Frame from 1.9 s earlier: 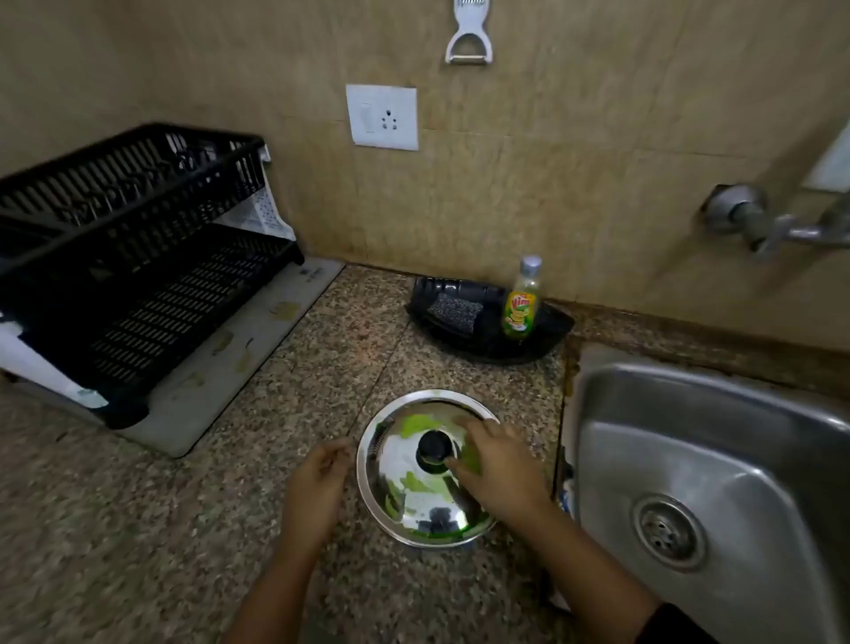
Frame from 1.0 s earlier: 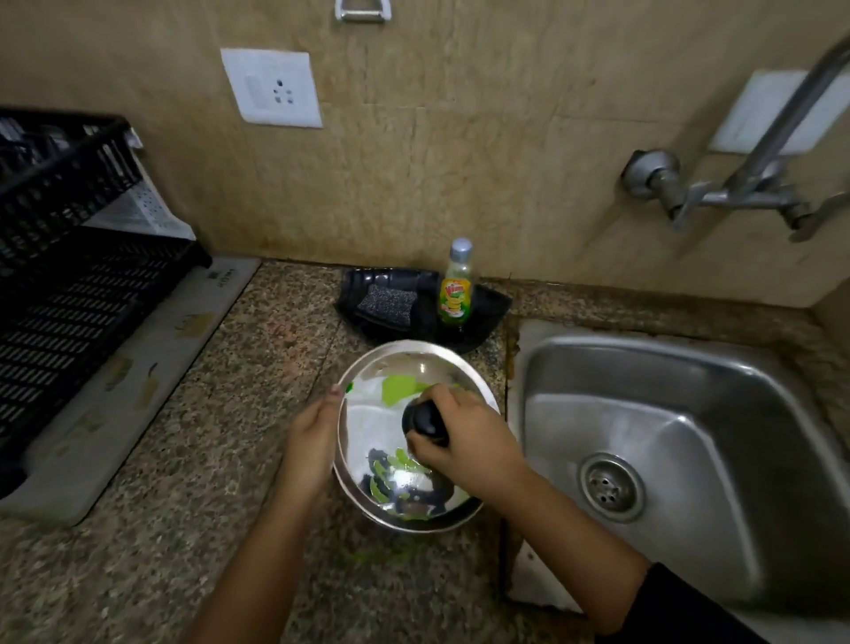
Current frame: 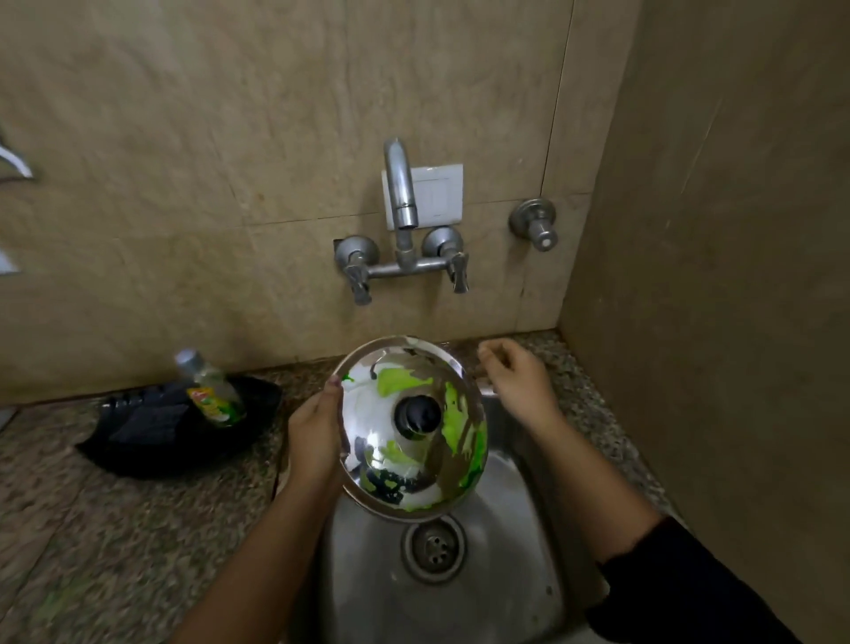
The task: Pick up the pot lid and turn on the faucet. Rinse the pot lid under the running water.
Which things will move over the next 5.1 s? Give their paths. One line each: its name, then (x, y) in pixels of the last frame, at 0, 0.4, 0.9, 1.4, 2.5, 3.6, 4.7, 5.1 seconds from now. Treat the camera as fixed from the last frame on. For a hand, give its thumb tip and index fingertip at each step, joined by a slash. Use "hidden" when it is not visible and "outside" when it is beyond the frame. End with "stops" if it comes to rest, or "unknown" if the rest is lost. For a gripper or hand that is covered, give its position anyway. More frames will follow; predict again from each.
steel pot lid with black knob: (409, 428) (409, 403) (416, 408) (412, 430) (382, 398) (402, 424) (413, 411) (394, 398)
left hand: (337, 379)/(354, 403) (342, 350)/(360, 371) (353, 354)/(372, 362) (358, 364)/(371, 371) (318, 389)/(333, 394) (337, 384)/(349, 397) (337, 369)/(363, 388) (321, 372)/(343, 391)
right hand: (479, 349)/(476, 356) (447, 242)/(449, 268) (464, 238)/(455, 270) (392, 369)/(374, 332) (409, 391)/(416, 354) (419, 386)/(400, 362) (392, 364)/(379, 349) (413, 360)/(411, 337)

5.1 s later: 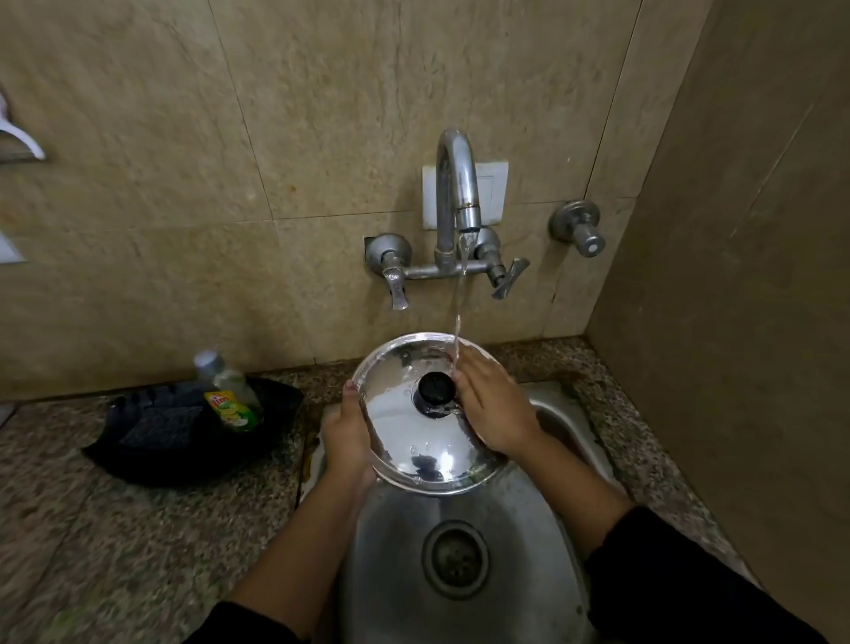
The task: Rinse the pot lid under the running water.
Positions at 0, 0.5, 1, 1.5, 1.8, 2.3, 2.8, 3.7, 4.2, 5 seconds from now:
steel pot lid with black knob: (433, 412) (417, 409) (423, 437) (400, 467) (420, 460) (441, 447) (448, 432) (467, 445) (459, 453) (448, 451)
left hand: (352, 381)/(374, 401) (335, 384)/(361, 398) (347, 391)/(370, 406) (340, 450)/(350, 461) (333, 443)/(369, 492) (363, 412)/(389, 419) (386, 403)/(401, 411) (415, 419)/(421, 413) (413, 411)/(420, 407) (401, 414)/(411, 403)
right hand: (455, 372)/(447, 346) (429, 493)/(397, 465) (430, 394)/(407, 366) (446, 497)/(426, 462) (429, 416)/(425, 406) (389, 431)/(390, 384) (401, 452)/(391, 402) (392, 378)/(404, 377) (392, 381)/(403, 381) (419, 349)/(433, 367)

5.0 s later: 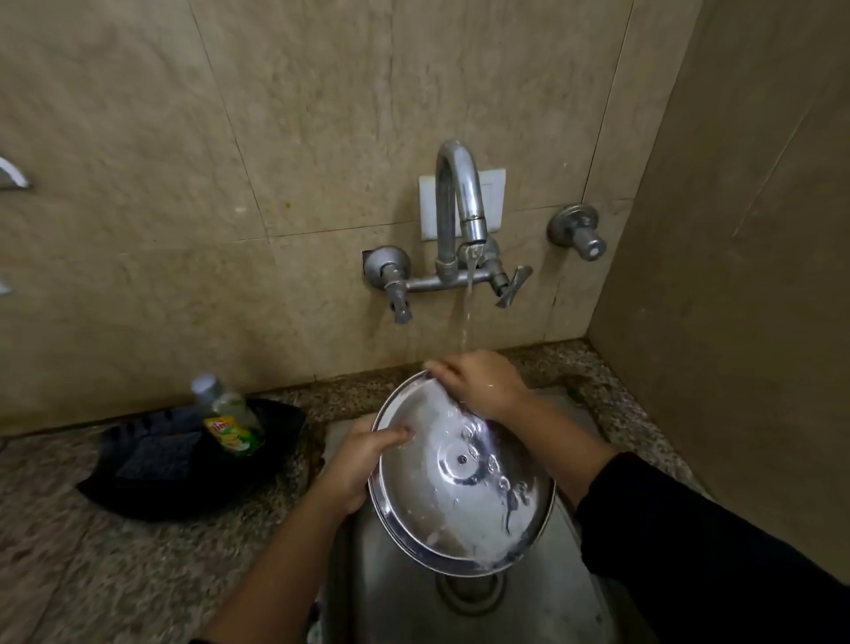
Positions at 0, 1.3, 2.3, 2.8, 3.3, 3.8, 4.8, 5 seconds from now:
steel pot lid with black knob: (462, 467) (462, 474) (473, 445) (464, 425) (467, 452) (463, 467) (473, 455) (472, 463)
left hand: (411, 433)/(421, 420) (417, 439)/(427, 431) (391, 401)/(418, 413) (386, 392)/(413, 401) (422, 424)/(424, 417) (423, 420)/(425, 414) (429, 406)/(431, 402) (433, 409)/(441, 399)
right hand: (426, 363)/(441, 381) (448, 372)/(461, 388) (469, 401)/(489, 351) (471, 404)/(482, 356) (479, 414)/(485, 367) (463, 366)/(471, 384) (449, 351)/(468, 370) (420, 374)/(436, 380)

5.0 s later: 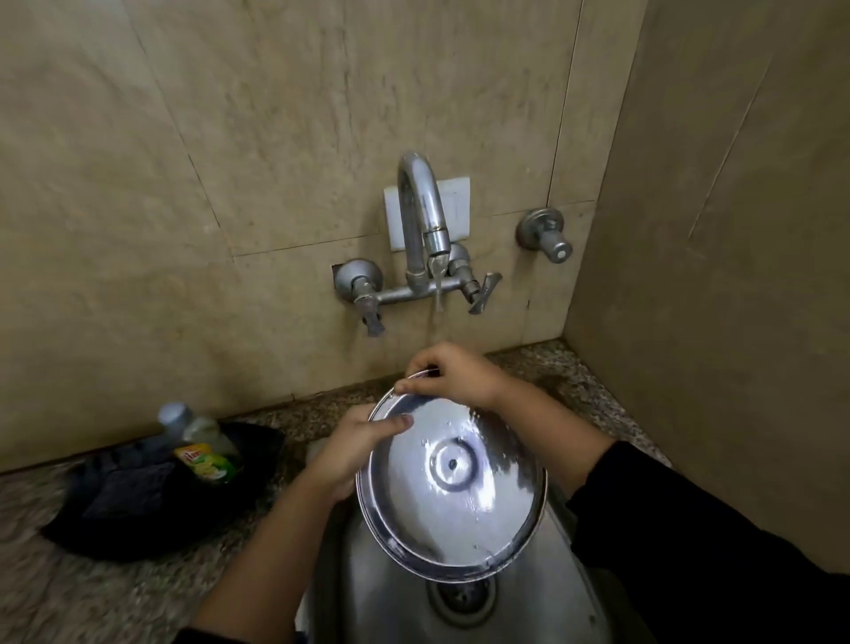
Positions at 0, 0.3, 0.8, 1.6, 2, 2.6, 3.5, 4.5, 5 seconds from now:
steel pot lid with black knob: (452, 473) (453, 474) (443, 471) (416, 451) (449, 462) (427, 517) (444, 474) stops
left hand: (410, 421)/(418, 410) (412, 419)/(420, 411) (416, 407)/(423, 404) (368, 418)/(377, 421) (373, 423)/(399, 433) (370, 488)/(383, 496) (389, 418)/(403, 432) (397, 407)/(407, 425) (385, 413)/(397, 426)
right hand: (394, 386)/(412, 390) (401, 382)/(418, 388) (391, 395)/(402, 395) (483, 396)/(477, 399) (383, 473)/(379, 421) (450, 509)/(452, 506) (425, 390)/(432, 391) (419, 383)/(432, 389) (440, 413)/(416, 384)

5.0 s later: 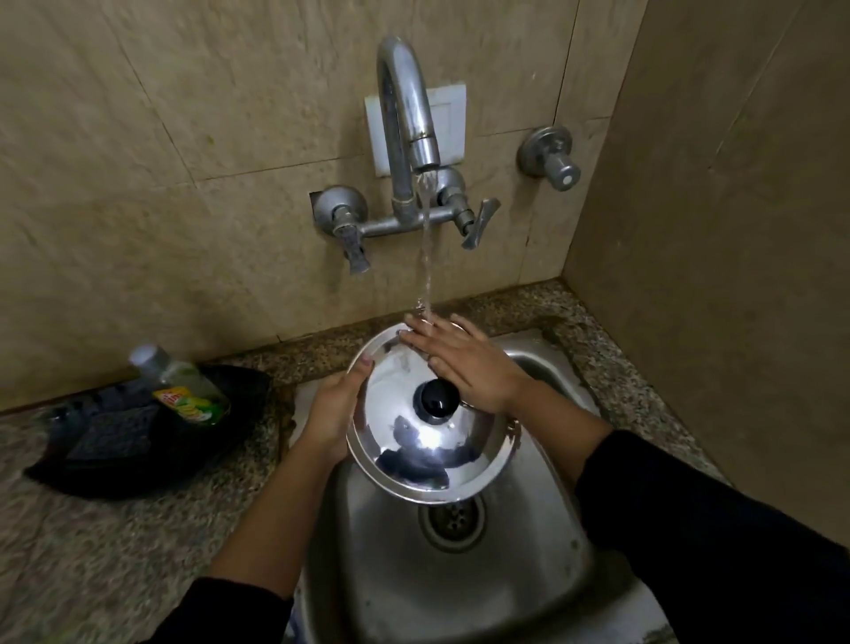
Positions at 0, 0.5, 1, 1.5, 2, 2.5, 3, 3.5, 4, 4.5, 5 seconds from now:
steel pot lid with black knob: (433, 412) (426, 384) (434, 390) (448, 403) (429, 414) (433, 395) (420, 359) (438, 396) (423, 383) (407, 368) (422, 384)
left hand: (373, 355)/(386, 368) (363, 354)/(383, 372) (381, 339)/(392, 357) (406, 333)/(414, 361) (387, 338)/(397, 355) (377, 337)/(394, 354) (384, 304)/(399, 330) (383, 331)/(395, 362) (364, 336)/(376, 350) (337, 348)/(355, 362) (397, 317)/(419, 351)
right hand: (431, 355)/(405, 325) (398, 430)/(383, 384) (450, 427)/(436, 414) (435, 318)/(439, 309) (392, 333)/(421, 337) (442, 317)/(428, 293) (460, 340)/(442, 340) (383, 311)/(387, 280) (434, 292)/(463, 324) (452, 330)/(447, 334) (435, 390)/(424, 369)

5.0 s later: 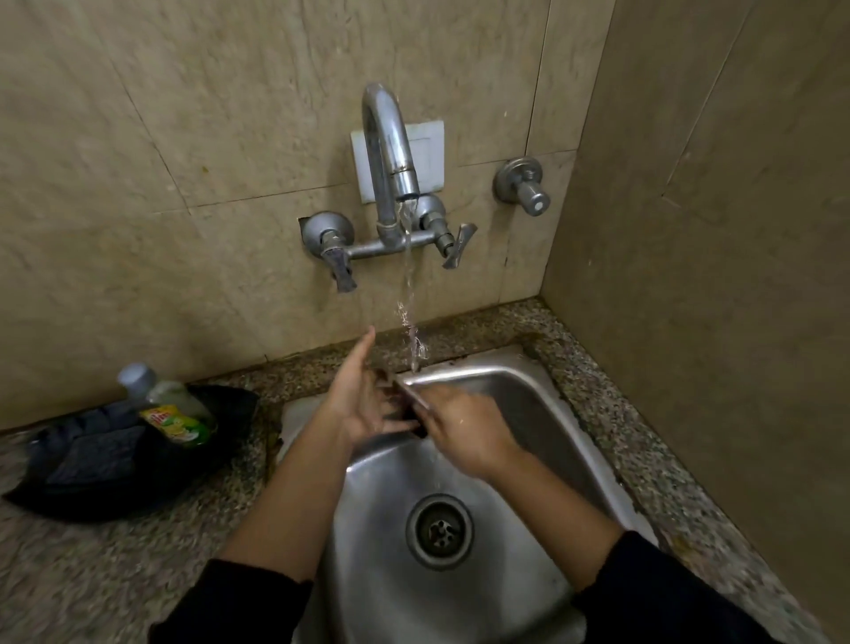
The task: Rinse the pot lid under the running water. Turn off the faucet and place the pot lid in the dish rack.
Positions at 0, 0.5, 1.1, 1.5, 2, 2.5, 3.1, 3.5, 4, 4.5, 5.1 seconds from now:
steel pot lid with black knob: (408, 398) (427, 423) (426, 433) (423, 428) (387, 401) (390, 403) (394, 415) (397, 394) (434, 395) (406, 388) (418, 406)
left hand: (383, 334)/(405, 368) (373, 422)/(389, 413) (375, 405)/(391, 406) (369, 405)/(385, 402) (315, 375)/(342, 375) (312, 375)/(342, 383) (333, 376)/(375, 398) (329, 377)/(355, 381) (373, 351)/(395, 367) (337, 366)/(360, 378) (366, 346)/(376, 373)
right hand: (420, 404)/(409, 384) (442, 372)/(433, 362) (401, 336)/(404, 347) (390, 335)/(412, 345) (451, 365)/(463, 339) (430, 398)/(446, 349) (409, 404)/(402, 396) (446, 330)/(452, 354) (389, 370)/(390, 331) (433, 439)/(407, 401) (445, 249)/(449, 243)

